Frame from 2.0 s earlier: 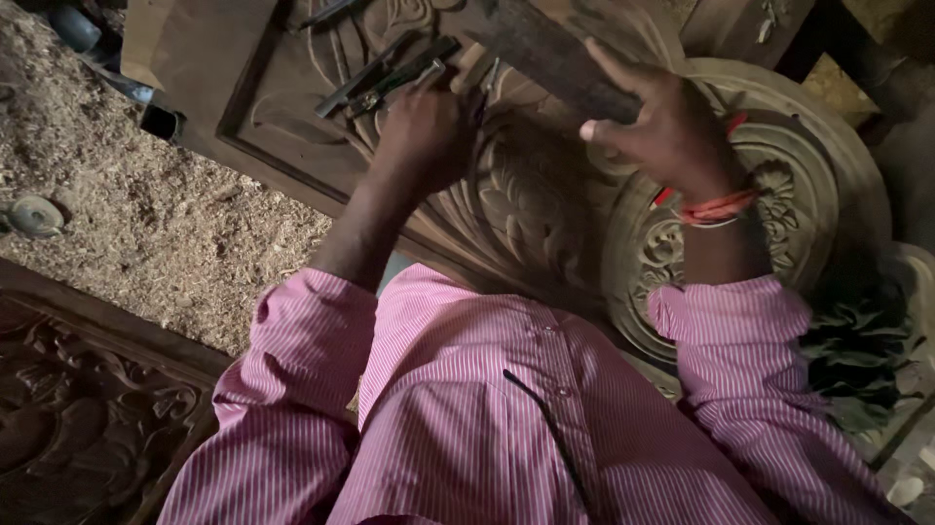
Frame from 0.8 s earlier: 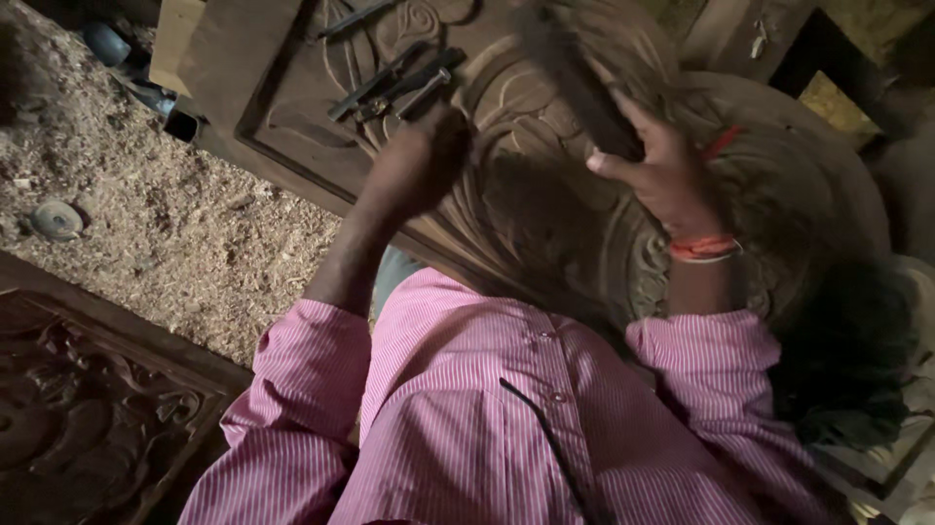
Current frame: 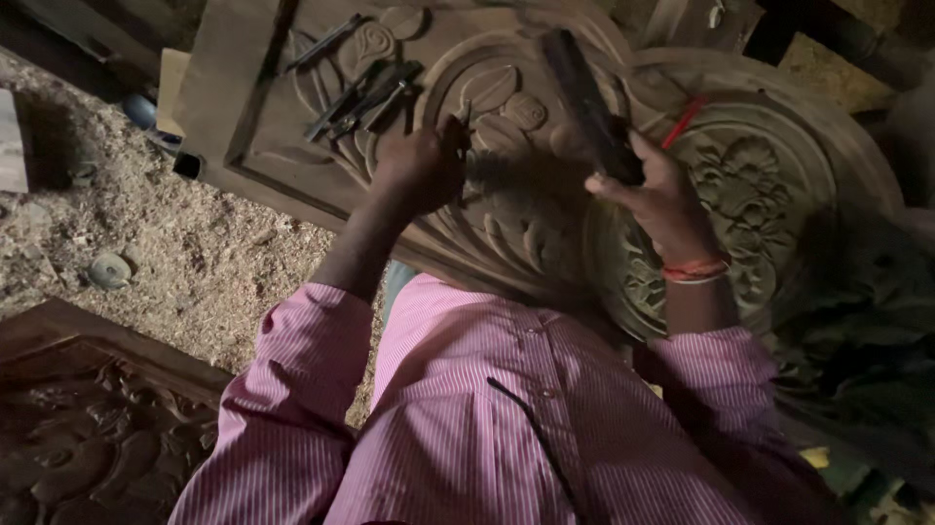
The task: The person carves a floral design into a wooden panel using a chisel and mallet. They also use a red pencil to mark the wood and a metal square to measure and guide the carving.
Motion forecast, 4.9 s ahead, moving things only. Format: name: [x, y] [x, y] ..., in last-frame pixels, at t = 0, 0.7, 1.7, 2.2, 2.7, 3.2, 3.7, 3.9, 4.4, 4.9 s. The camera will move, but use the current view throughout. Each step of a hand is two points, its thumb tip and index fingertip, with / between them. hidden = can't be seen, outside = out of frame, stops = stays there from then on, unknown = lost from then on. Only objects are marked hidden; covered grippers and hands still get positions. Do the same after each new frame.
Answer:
dark wooden mallet stick: [603, 128] [521, 119] [526, 100] [519, 110] [520, 131] [522, 148] [598, 166] [615, 201] [606, 286] [610, 289]
slender shiny steel chisel: [463, 139] [455, 160] [444, 151] [456, 183] [454, 184] [457, 189] [482, 182] [491, 159] [531, 239] [534, 236]
left hand: [461, 147]/[455, 132] [452, 172]/[444, 138] [458, 174]/[448, 146] [458, 190]/[448, 158] [454, 195]/[442, 176] [470, 208]/[456, 172] [481, 192]/[478, 169] [498, 177]/[514, 146] [533, 259]/[547, 248] [541, 245]/[550, 238]
right hand: [591, 180]/[603, 120] [523, 156]/[505, 76] [534, 151]/[531, 68] [538, 172]/[527, 89] [531, 172]/[507, 92] [544, 184]/[511, 111] [589, 203]/[590, 171] [599, 223]/[600, 196] [586, 310]/[602, 291] [567, 317]/[612, 298]

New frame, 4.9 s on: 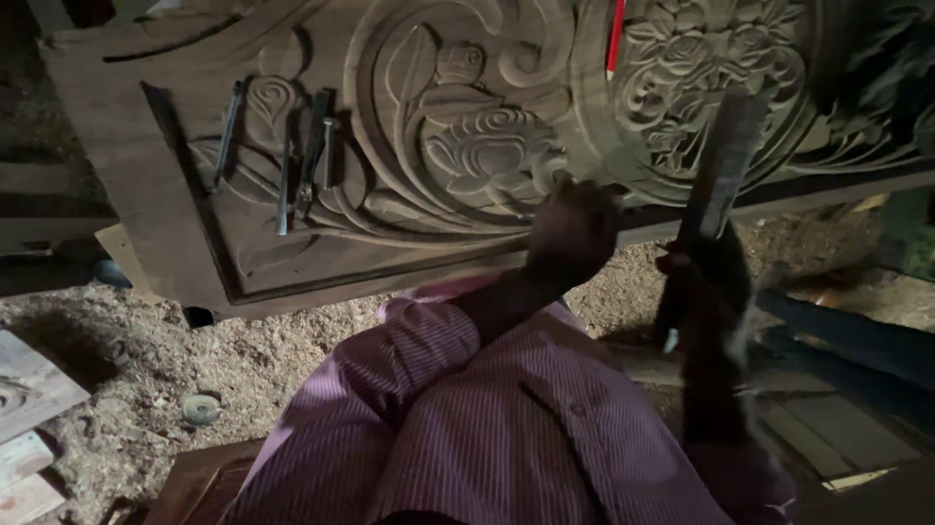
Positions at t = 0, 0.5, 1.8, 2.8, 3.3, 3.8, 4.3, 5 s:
dark wooden mallet stick: [709, 211] [667, 232] [623, 224] [607, 116] [543, 60] [548, 63] [569, 81] [584, 112]
slender shiny steel chisel: [602, 198] [603, 191] [561, 186] [481, 135] [488, 139] [483, 147] [492, 158] [508, 167]
left hand: [616, 205]/[618, 190] [612, 206]/[614, 198] [591, 183]/[571, 183] [495, 148]/[466, 131] [514, 156]/[478, 136] [513, 158]/[486, 153] [518, 161]/[487, 153] [531, 179]/[492, 154]
right hand: [681, 263]/[712, 215] [698, 276]/[664, 224] [599, 261]/[632, 221] [602, 183]/[629, 96] [581, 115]/[551, 15] [580, 108]/[542, 13] [600, 125]/[553, 33] [598, 146]/[540, 80]

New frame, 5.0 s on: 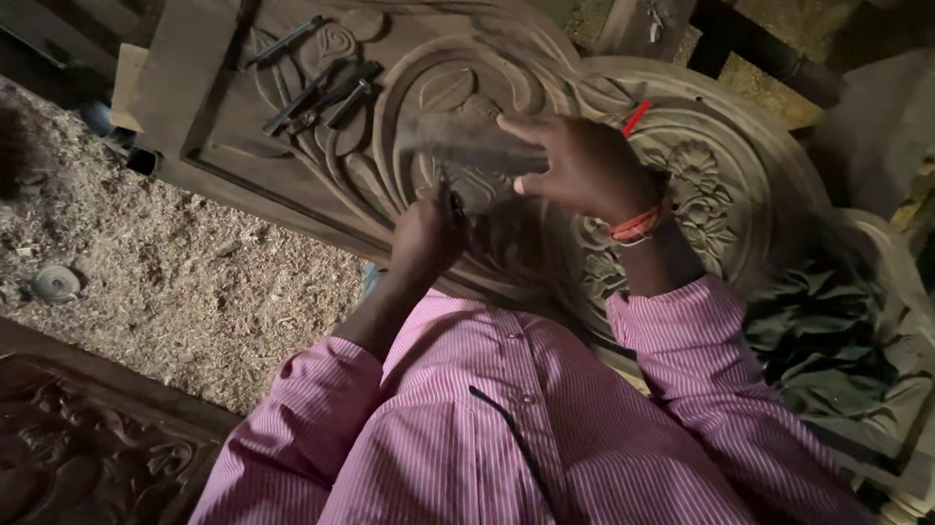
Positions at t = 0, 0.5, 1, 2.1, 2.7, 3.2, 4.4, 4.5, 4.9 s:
dark wooden mallet stick: [514, 157] [526, 168] [547, 163] [550, 139] [543, 129] [538, 162] [573, 176] [573, 179] [590, 175]
slender shiny steel chisel: [451, 198] [458, 216] [428, 168] [472, 165] [460, 158] [428, 140] stops
dark flat steel chisel: [335, 95] [335, 95] [335, 95] [335, 95] [335, 95] [335, 95] [467, 187] [481, 175] [546, 218]
left hand: [462, 214]/[445, 178] [472, 222]/[456, 201] [444, 181]/[438, 167] [480, 187]/[482, 159] [479, 170]/[470, 154] [387, 114]/[363, 112] [475, 182]/[474, 169] [484, 180]/[479, 159] [575, 203]/[568, 194]
right hand: [514, 190]/[495, 114] [542, 199]/[512, 138] [546, 207]/[550, 164] [555, 191]/[570, 117] [550, 176]/[564, 105] [531, 192]/[559, 147] [570, 199]/[566, 178] [576, 204]/[572, 180] [611, 204]/[596, 192]

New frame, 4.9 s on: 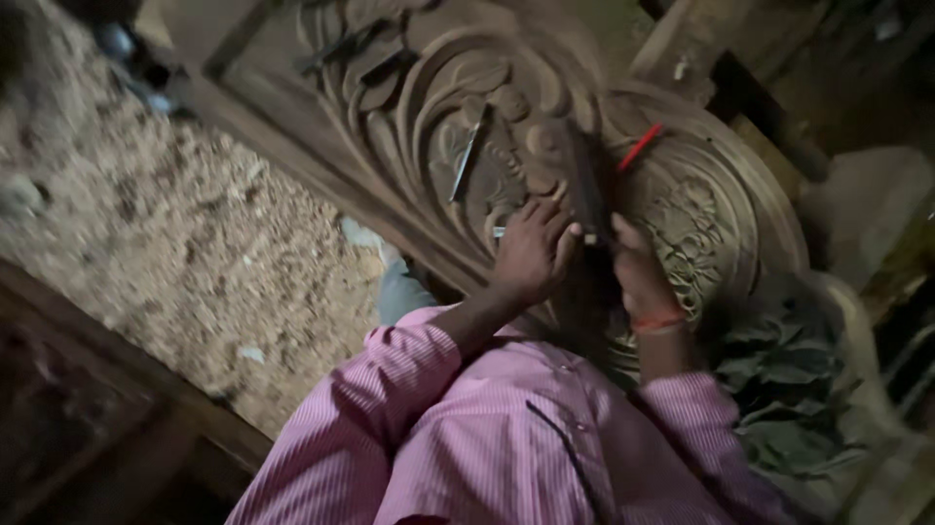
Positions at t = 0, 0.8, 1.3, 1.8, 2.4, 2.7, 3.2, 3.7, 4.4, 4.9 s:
dark wooden mallet stick: [587, 204] [601, 174] [631, 191] [617, 210] [633, 195] [598, 217] [635, 208] [562, 227] [559, 383] [592, 391]
dark flat steel chisel: [538, 233] [549, 218] [545, 214] [546, 214] [546, 210] [546, 213] [508, 232] [452, 245] [448, 263] [448, 268]
left hand: [577, 230]/[571, 219] [571, 197]/[568, 203] [571, 197]/[568, 203] [574, 201]/[571, 205] [576, 191]/[571, 190] [571, 197]/[568, 198] [521, 231]/[513, 208] [476, 240]/[477, 232] [478, 253]/[465, 245] [474, 263]/[475, 257]
right hand: [600, 236]/[588, 221] [612, 246]/[630, 209] [619, 259]/[663, 210] [609, 271]/[663, 227] [624, 258]/[682, 215] [598, 275]/[645, 224] [624, 269]/[672, 226] [564, 258]/[588, 177] [480, 245]/[436, 228] [512, 260]/[474, 216]

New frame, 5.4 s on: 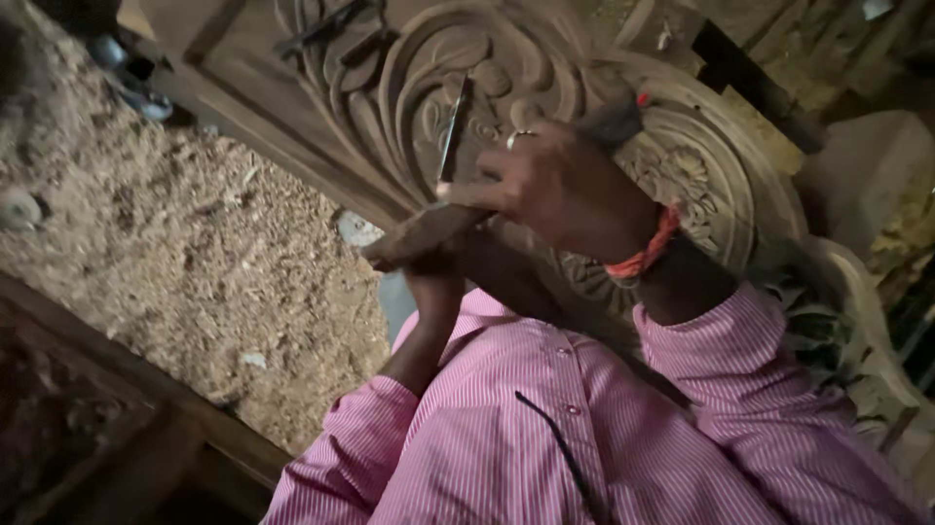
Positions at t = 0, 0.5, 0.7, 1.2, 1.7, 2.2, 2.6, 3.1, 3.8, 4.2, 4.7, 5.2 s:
dark wooden mallet stick: [489, 193] [717, 176] [695, 175] [677, 171] stops
red pencil: [641, 101] [641, 101] [641, 101] [607, 115] [514, 239] [511, 231] [515, 222] [519, 238] [510, 233] [523, 215] [526, 221] [530, 202]
dark flat steel chisel: [415, 190] [417, 143] [443, 75] [457, 90] [472, 106] stops
left hand: [456, 236]/[448, 224] [427, 153]/[414, 129] [443, 98]/[432, 80] [480, 110]/[492, 102] [398, 234]/[430, 188] [390, 237]/[431, 207] [393, 229]/[431, 201] [396, 227]/[431, 201] [396, 221]/[431, 198] [399, 220]/[433, 197] [399, 220]/[432, 197] [400, 228]/[424, 203]
right hand: [490, 223]/[452, 189] [658, 206]/[706, 181] [640, 221]/[687, 203] [581, 133]/[576, 154] [489, 218]/[492, 216] [485, 211]/[485, 207] [489, 206]/[487, 203] [493, 214]/[496, 213] [488, 211]/[494, 206] [498, 201]/[501, 195] [498, 201]/[500, 195] [499, 187]/[495, 187]

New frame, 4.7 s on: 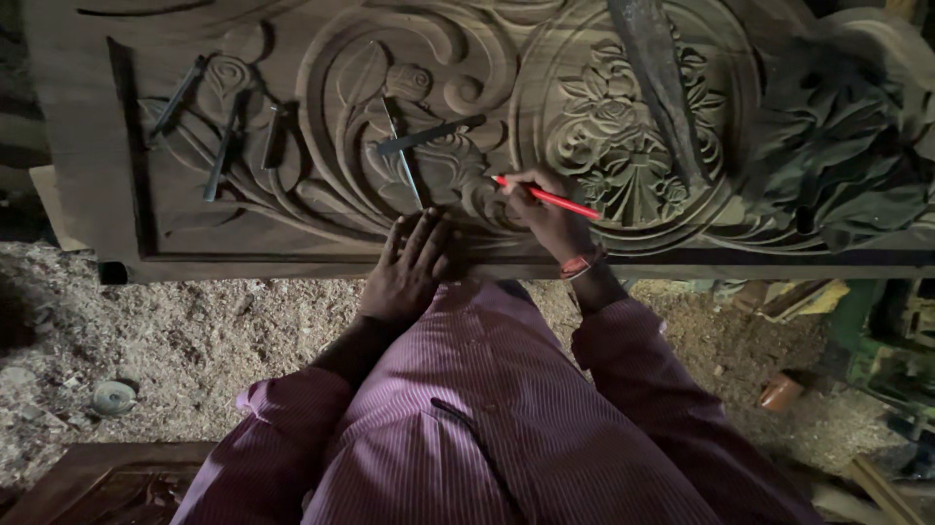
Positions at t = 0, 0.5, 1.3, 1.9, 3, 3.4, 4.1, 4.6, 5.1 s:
red pencil: [546, 197] [542, 177] [576, 190] [543, 170] [575, 172] [581, 174] [563, 176] [572, 138] [495, 202]
left hand: [440, 266]/[452, 228] [445, 270]/[450, 235] [456, 279]/[455, 231] [524, 280]/[478, 232] [531, 271]/[494, 241] [529, 267]/[503, 230] [521, 265]/[500, 231] [529, 277]/[514, 232] [498, 227]/[484, 212]
right hand: [509, 188]/[508, 181] [503, 177]/[499, 178] [532, 191]/[527, 191] [512, 189]/[510, 187] [543, 207]/[541, 203] [553, 208]/[551, 204] [533, 208]/[526, 202] [533, 162]/[526, 161] [500, 211]/[513, 202]

